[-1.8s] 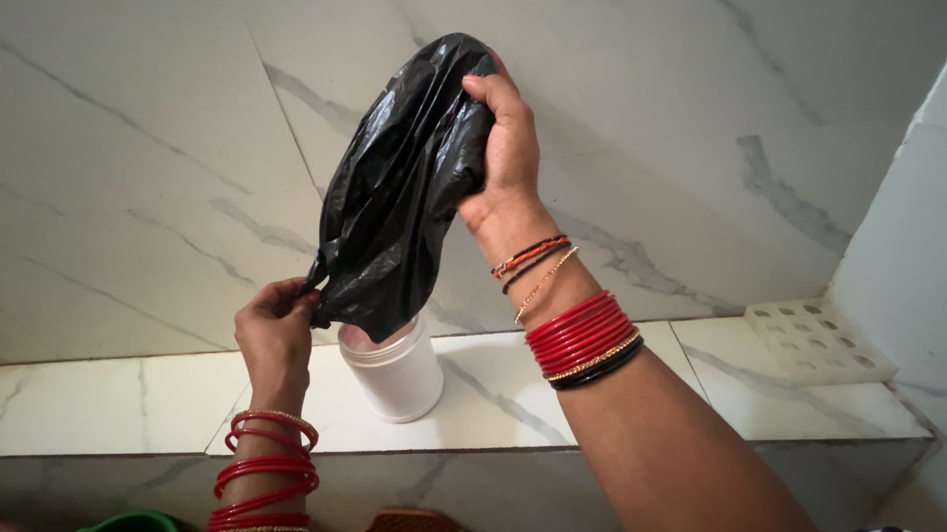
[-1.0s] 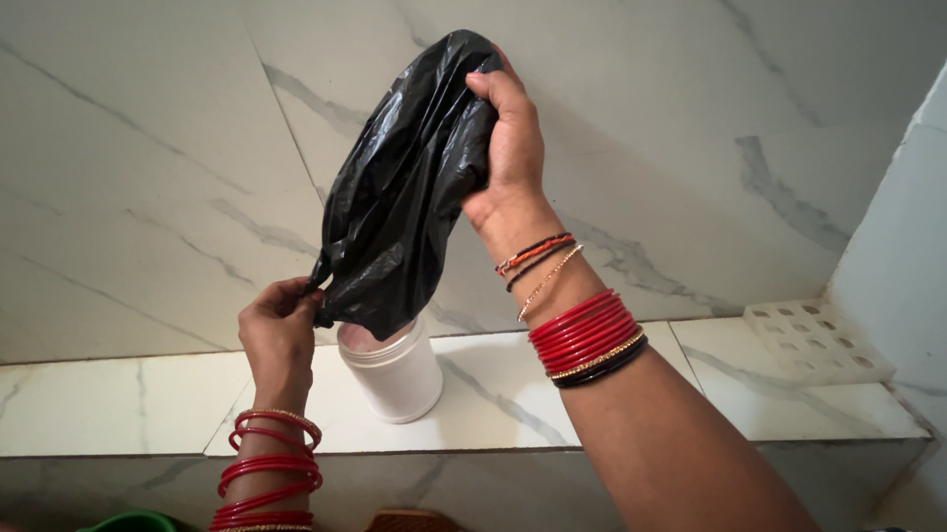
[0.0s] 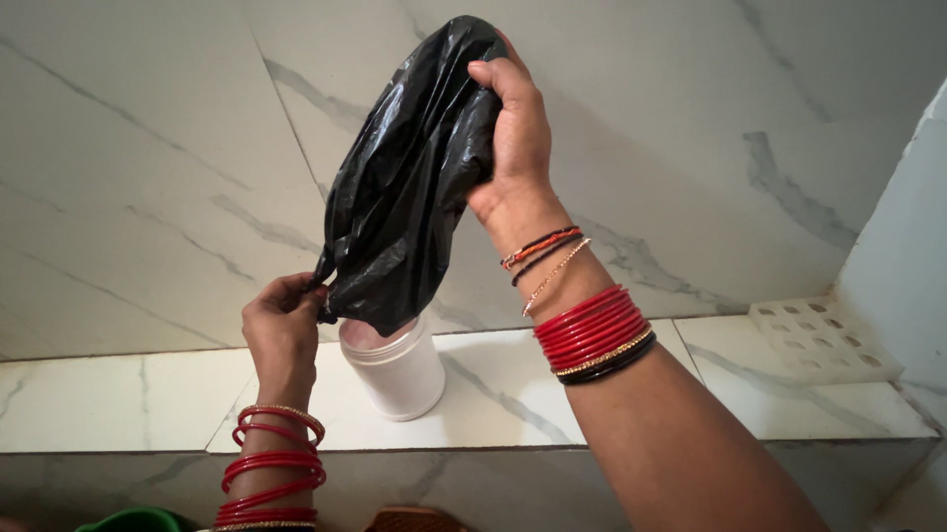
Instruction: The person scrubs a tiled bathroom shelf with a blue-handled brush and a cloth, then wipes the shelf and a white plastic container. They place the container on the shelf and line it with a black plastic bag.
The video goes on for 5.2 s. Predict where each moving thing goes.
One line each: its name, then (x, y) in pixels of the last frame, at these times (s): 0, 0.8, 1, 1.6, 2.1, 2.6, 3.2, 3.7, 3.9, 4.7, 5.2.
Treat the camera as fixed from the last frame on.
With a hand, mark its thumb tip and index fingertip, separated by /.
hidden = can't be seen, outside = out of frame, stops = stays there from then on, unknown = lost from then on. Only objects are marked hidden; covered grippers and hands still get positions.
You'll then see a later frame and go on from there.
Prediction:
black plastic bag: (410, 174) (417, 181) (420, 181) (424, 184) (425, 191) (423, 191) (404, 187) (406, 192) (408, 195) (407, 198) (403, 202)
left hand: (317, 290)/(318, 279) (328, 298)/(330, 287) (333, 298)/(339, 286) (358, 315)/(369, 305) (372, 324)/(397, 311) (400, 307)/(357, 255) (387, 274)/(334, 227) (410, 295)/(358, 231) (396, 276)/(372, 249) (406, 280)/(344, 215) (368, 248)/(359, 233)
right hand: (481, 67)/(466, 32) (485, 73)/(468, 56) (485, 72)/(468, 55) (480, 79)/(465, 60) (468, 88)/(454, 62) (462, 92)/(446, 76) (451, 87)/(435, 71) (446, 88)/(428, 62) (447, 89)/(432, 59) (443, 95)/(431, 61) (441, 98)/(430, 61)

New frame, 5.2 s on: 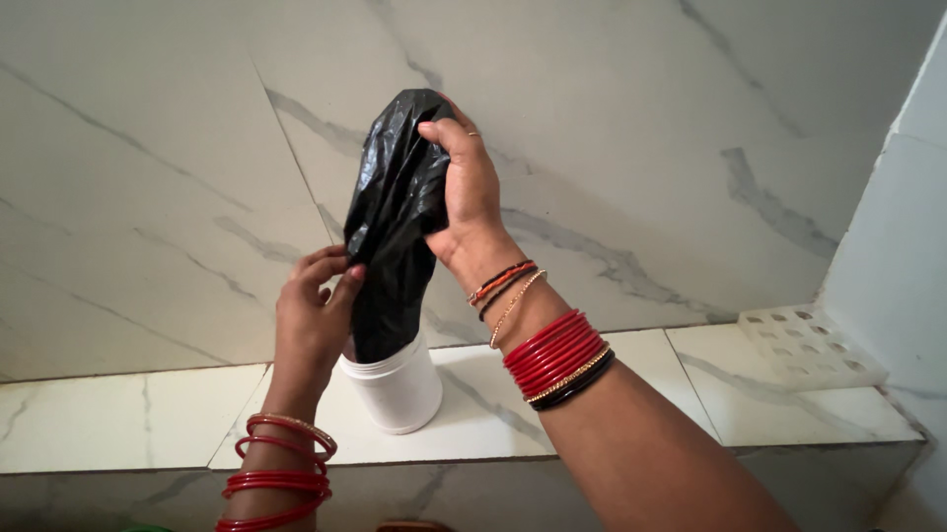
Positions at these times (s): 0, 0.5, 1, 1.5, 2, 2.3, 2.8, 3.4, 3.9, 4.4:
black plastic bag: (397, 223) (384, 215) (383, 228) (384, 231) (374, 240) (362, 250) (358, 255) (351, 255) (361, 268) (351, 260)
left hand: (364, 267)/(355, 253) (396, 258)/(369, 209) (379, 242)/(379, 206) (375, 247)/(380, 203) (348, 218)/(356, 200) (325, 218)/(329, 220) (333, 221)/(317, 195) (370, 301)/(366, 297) (353, 241)/(322, 205) (289, 199)/(320, 196)
right hand: (431, 127)/(421, 93) (412, 123)/(393, 112) (408, 127)/(395, 107) (405, 129)/(393, 109) (374, 130)/(366, 121) (337, 192)/(342, 165) (362, 201)/(355, 190) (371, 190)/(366, 182) (347, 219)/(366, 206) (402, 251)/(387, 231)

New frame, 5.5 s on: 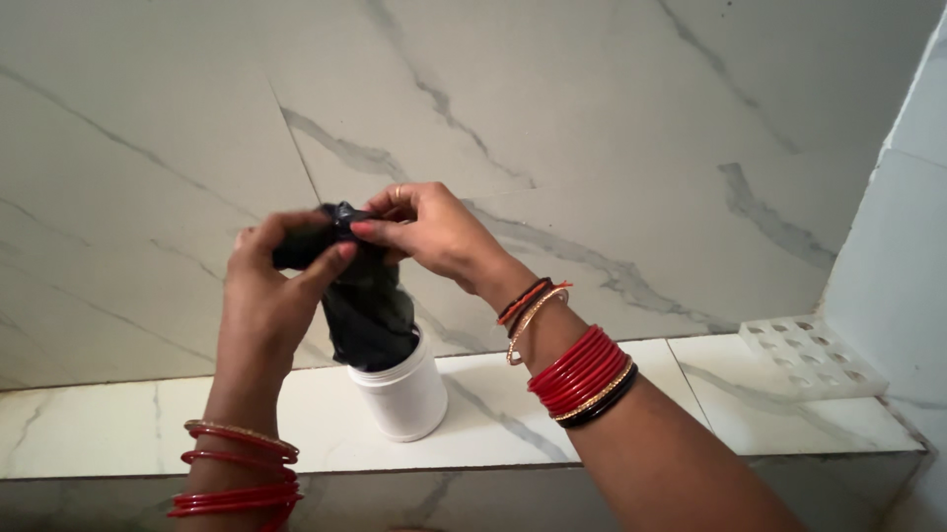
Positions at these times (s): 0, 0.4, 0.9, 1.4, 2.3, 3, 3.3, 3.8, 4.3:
black plastic bag: (360, 284) (357, 286) (352, 278) (334, 286) (362, 271) (353, 281) (353, 272) (351, 278) (346, 281)
left hand: (344, 246)/(314, 219) (296, 212)/(299, 224) (329, 228)/(277, 195) (316, 258)/(301, 228) (333, 239)/(328, 214) (346, 278)/(319, 258) (352, 279)/(312, 252) (342, 318)/(305, 268) (332, 299)/(291, 270)
right hand: (360, 225)/(364, 215) (386, 250)/(378, 247) (387, 252)/(386, 226) (397, 324)/(397, 289) (412, 316)/(404, 314) (386, 313)/(386, 279) (400, 286)/(397, 266) (387, 307)/(390, 287) (408, 318)/(406, 304)

